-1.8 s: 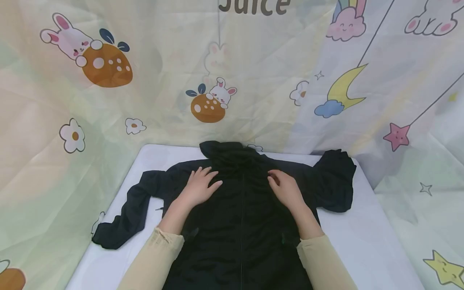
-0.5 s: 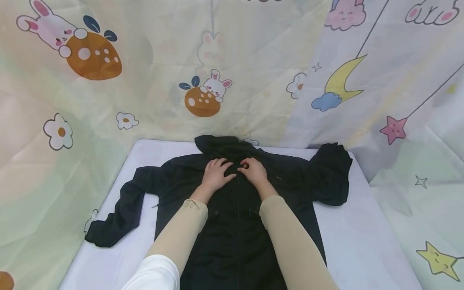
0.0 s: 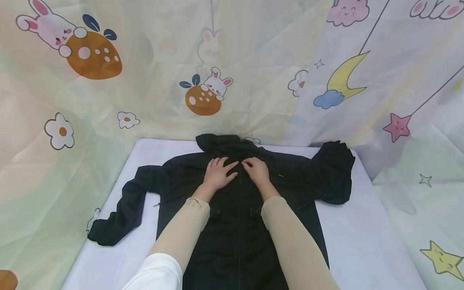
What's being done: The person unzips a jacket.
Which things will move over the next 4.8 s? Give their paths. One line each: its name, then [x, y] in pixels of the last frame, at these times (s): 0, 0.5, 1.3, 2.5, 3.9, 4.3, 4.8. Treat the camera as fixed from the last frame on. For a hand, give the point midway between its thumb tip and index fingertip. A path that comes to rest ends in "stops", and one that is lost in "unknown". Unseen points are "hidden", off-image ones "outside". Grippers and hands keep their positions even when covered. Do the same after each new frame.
right hand: [244, 163] [244, 165] [244, 170] [244, 177] [246, 184] [246, 187] [247, 190]

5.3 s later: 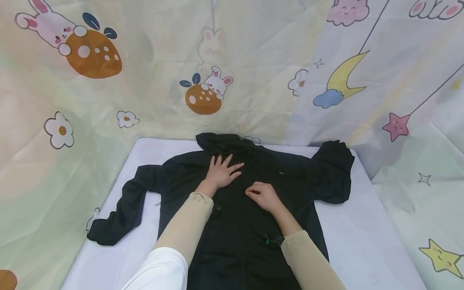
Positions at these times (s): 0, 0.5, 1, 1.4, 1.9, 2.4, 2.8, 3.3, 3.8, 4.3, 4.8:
black zip-up jacket: [241, 207] [241, 208] [242, 208] [242, 207] [242, 207] [241, 207] [242, 207] [242, 204] [242, 196] stops
right hand: [247, 194] [247, 203] [247, 207] [248, 210] [247, 215] [248, 213] [248, 213] [248, 208] [247, 196] stops

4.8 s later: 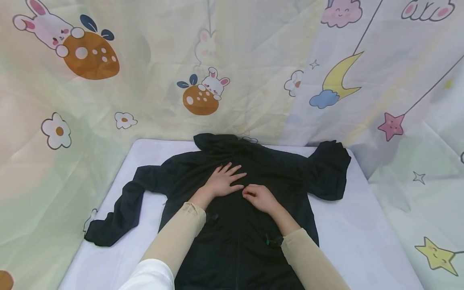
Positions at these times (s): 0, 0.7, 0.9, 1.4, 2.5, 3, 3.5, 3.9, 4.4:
right hand: [244, 197] [244, 201] [244, 203] [245, 207] [246, 213] [247, 218] [247, 223] [246, 229] [246, 235]

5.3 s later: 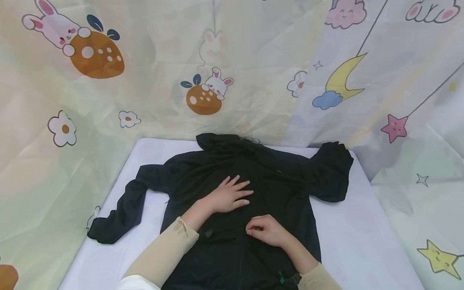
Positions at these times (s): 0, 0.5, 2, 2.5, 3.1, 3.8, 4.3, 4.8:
black zip-up jacket: [242, 197] [242, 196] [242, 189] stops
left hand: [252, 198] [249, 214] [249, 190] unknown
right hand: [248, 234] [246, 238] [248, 207] [248, 202] [247, 207] [248, 214] [248, 221] [249, 227]

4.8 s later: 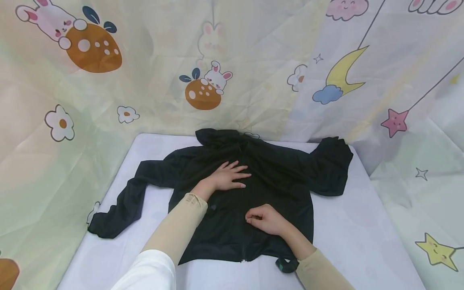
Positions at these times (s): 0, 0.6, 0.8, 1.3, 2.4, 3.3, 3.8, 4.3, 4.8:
right hand: [248, 222] [249, 227] [249, 227] [249, 226] [248, 215] [248, 207] [249, 215] [249, 222] [247, 235]

